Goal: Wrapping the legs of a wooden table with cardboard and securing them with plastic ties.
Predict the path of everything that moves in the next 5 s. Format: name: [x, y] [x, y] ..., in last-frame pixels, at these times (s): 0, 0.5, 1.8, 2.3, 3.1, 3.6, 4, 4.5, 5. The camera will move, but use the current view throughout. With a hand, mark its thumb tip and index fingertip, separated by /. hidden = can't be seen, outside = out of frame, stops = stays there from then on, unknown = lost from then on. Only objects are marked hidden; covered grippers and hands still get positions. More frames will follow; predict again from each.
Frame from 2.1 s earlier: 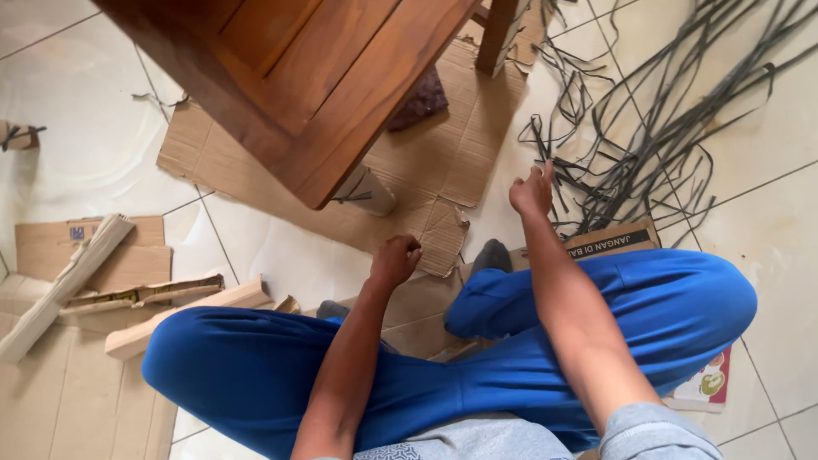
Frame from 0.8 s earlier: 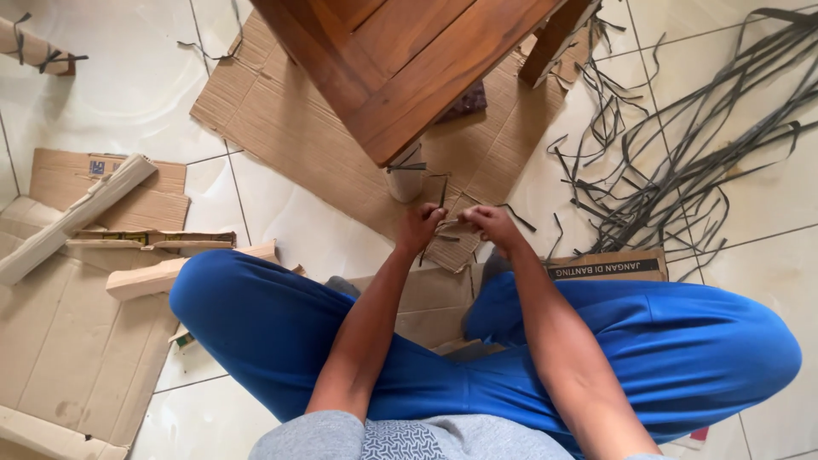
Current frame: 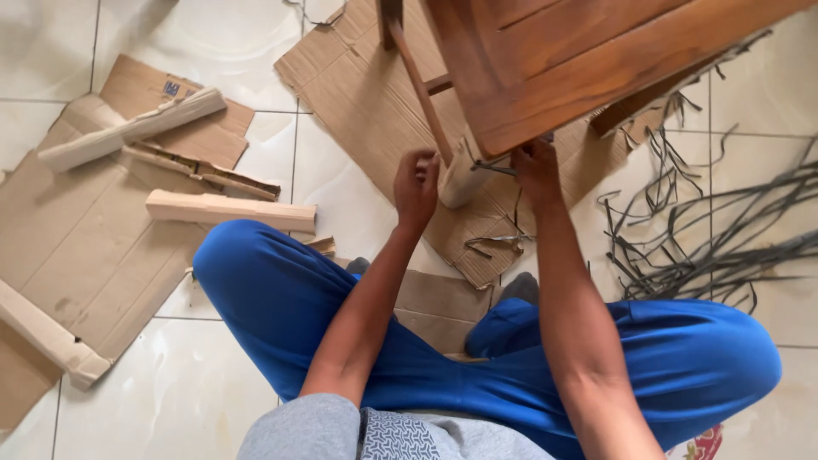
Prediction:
black plastic tie: [518, 192] [512, 181] [475, 189] [468, 188] [473, 187] [464, 186] [469, 178] [471, 170] [470, 165]
left hand: [435, 158]/[432, 154] [446, 132]/[453, 123] [475, 171]/[469, 173] [474, 180]/[469, 181] [476, 186]/[469, 184] [471, 196]/[469, 191] [466, 190]/[465, 180] [468, 182]/[467, 179] [454, 141]/[464, 163]
right hand: [515, 146]/[512, 149] [499, 123]/[500, 130] [487, 176]/[490, 176] [484, 177]/[488, 177] [482, 179]/[489, 185] [461, 178]/[469, 179] [472, 182]/[473, 183] [483, 181]/[474, 171] [478, 173]/[476, 169]

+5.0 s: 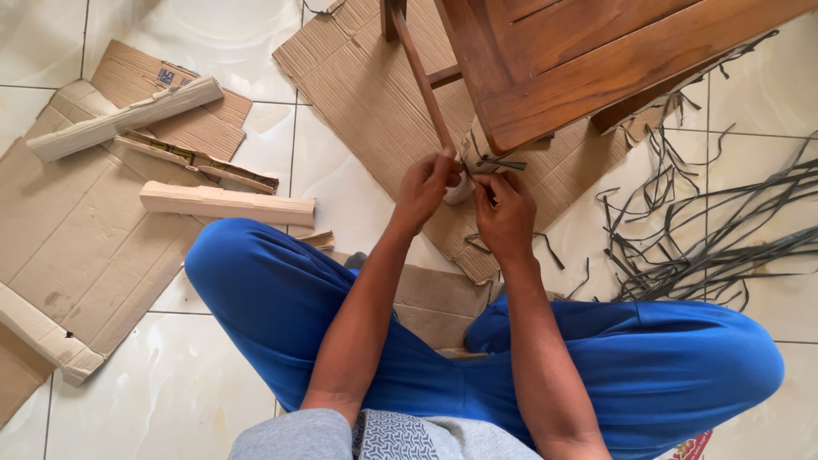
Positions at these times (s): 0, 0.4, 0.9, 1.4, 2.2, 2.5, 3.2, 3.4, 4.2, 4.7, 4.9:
left hand: [451, 148]/[461, 170] [466, 167]/[464, 170] [463, 168]/[460, 170] [457, 183]/[460, 171] [456, 155]/[454, 156] [454, 153]/[453, 156] [455, 169]/[455, 171] [450, 160]/[451, 163] [460, 179]/[459, 180] [473, 192]/[472, 186] [475, 194]/[472, 186]
right hand: [475, 184]/[473, 180] [473, 180]/[476, 180] [471, 181]/[465, 175] [470, 181]/[468, 175] [484, 188]/[483, 190] [486, 189]/[486, 192] [493, 175]/[492, 175] [489, 183]/[488, 184] [466, 200]/[471, 194] [471, 205]/[470, 202] [487, 188]/[489, 186]

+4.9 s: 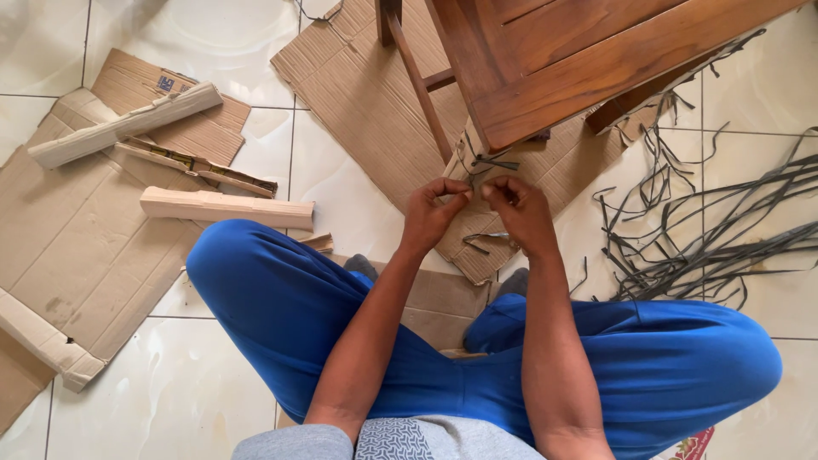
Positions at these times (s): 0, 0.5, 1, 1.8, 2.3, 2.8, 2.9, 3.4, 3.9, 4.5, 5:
black plastic tie: [473, 180] [471, 177] [468, 175] [465, 170] [468, 170] [466, 166] stops
left hand: [471, 197]/[468, 189] [462, 200]/[467, 186] [458, 194]/[465, 185] [457, 169]/[463, 176] [464, 173]/[464, 175] [463, 176]/[463, 177] [463, 175]/[462, 176] [459, 176]/[458, 177] [458, 181]/[461, 168] stops
right hand: [483, 191]/[485, 189] [476, 184]/[478, 184] [475, 185]/[467, 174] [473, 177]/[470, 172] [470, 177]/[473, 173] [472, 177]/[468, 170] stops

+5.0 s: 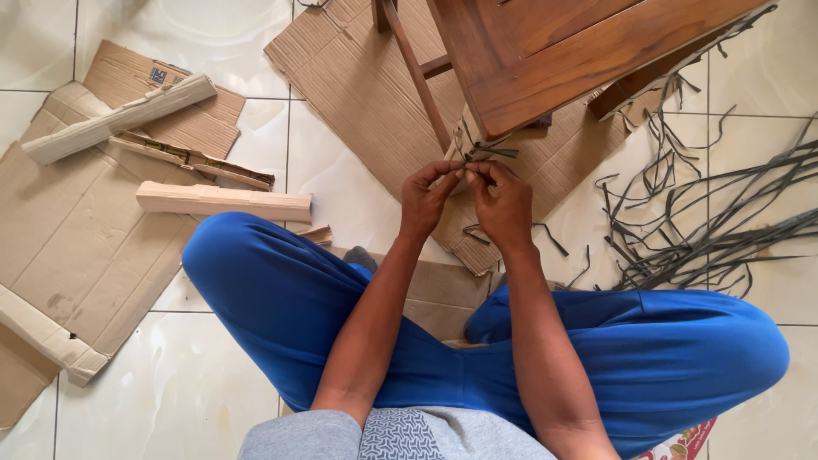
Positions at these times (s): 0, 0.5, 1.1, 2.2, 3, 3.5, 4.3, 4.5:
thin bent black plastic strip: [536, 224] [536, 224] [536, 224] [536, 224] [522, 217] [524, 222] [529, 241] [529, 241]
left hand: [463, 173]/[461, 164] [462, 171]/[463, 166] [465, 174]/[464, 171] [469, 183]/[465, 182] [476, 225]/[474, 222] [477, 236]/[475, 233] [473, 244]/[471, 241] [480, 241]/[476, 238]
right hand: [470, 173]/[467, 170] [475, 178]/[478, 179] [482, 167]/[480, 171] [517, 161]/[508, 164] [485, 237]/[479, 233] [493, 237]/[488, 234] [574, 245]/[572, 244] [546, 239]/[540, 240]

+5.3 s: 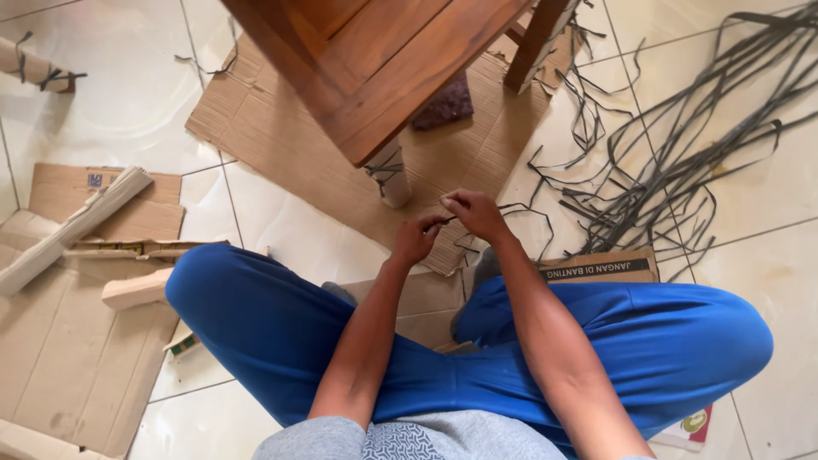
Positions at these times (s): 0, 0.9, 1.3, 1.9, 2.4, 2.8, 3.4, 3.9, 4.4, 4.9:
black plastic tie: [449, 217] [410, 148] [360, 140] [360, 163] [377, 167] [386, 179] [394, 189] [399, 187] [394, 181] [387, 178]
left hand: [439, 226]/[445, 221] [353, 156]/[355, 151] [362, 146]/[367, 141] [367, 165]/[368, 154] [368, 170]/[370, 172] [380, 171]/[381, 171] [393, 173]/[391, 176] [396, 174]/[394, 180] [393, 184]/[394, 175] [385, 194]/[387, 185]
right hand: [444, 203]/[443, 201] [426, 141]/[425, 146] [420, 145]/[428, 155] [423, 144]/[434, 158] [420, 153]/[421, 157] [408, 169]/[411, 169] [398, 170]/[407, 172] [394, 172]/[406, 175] [399, 189]/[401, 178] [391, 184]/[383, 178]

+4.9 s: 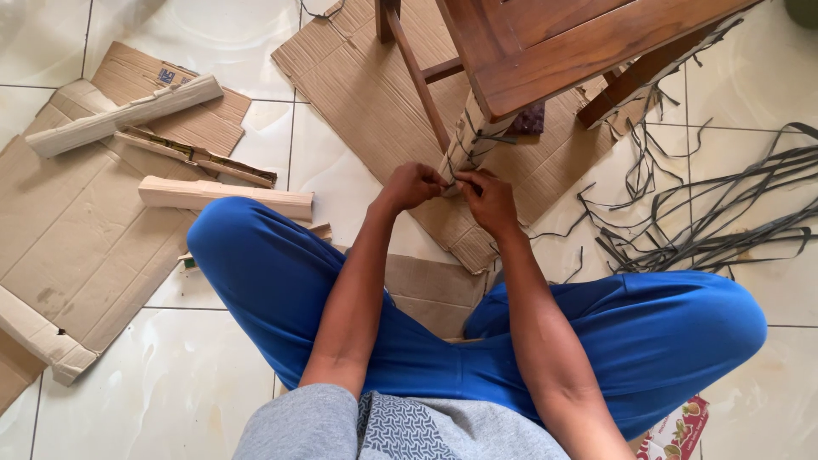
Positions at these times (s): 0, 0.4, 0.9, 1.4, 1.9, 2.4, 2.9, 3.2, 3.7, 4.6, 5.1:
black plastic tie: [451, 179] [450, 175] [455, 172] [452, 170] [455, 168] [453, 166] [452, 171] [452, 170] [456, 167] stops
left hand: [441, 193]/[444, 186] [441, 174]/[438, 179] [431, 152]/[450, 168] [445, 158]/[442, 163] [452, 168]/[452, 171] [452, 171]/[451, 173] [445, 182]/[453, 170] [445, 175]/[443, 173] [441, 169]/[438, 168] [443, 168]/[447, 165] [448, 172]/[454, 171]
right hand: [457, 185]/[451, 176] [457, 183]/[453, 176] [457, 177]/[458, 175] [459, 178]/[457, 175] [459, 177]/[459, 177] [461, 176]/[455, 169] [461, 184]/[453, 175] [454, 184]/[452, 173] [466, 177]/[466, 174] [474, 184]/[472, 176] [476, 177]/[466, 177]

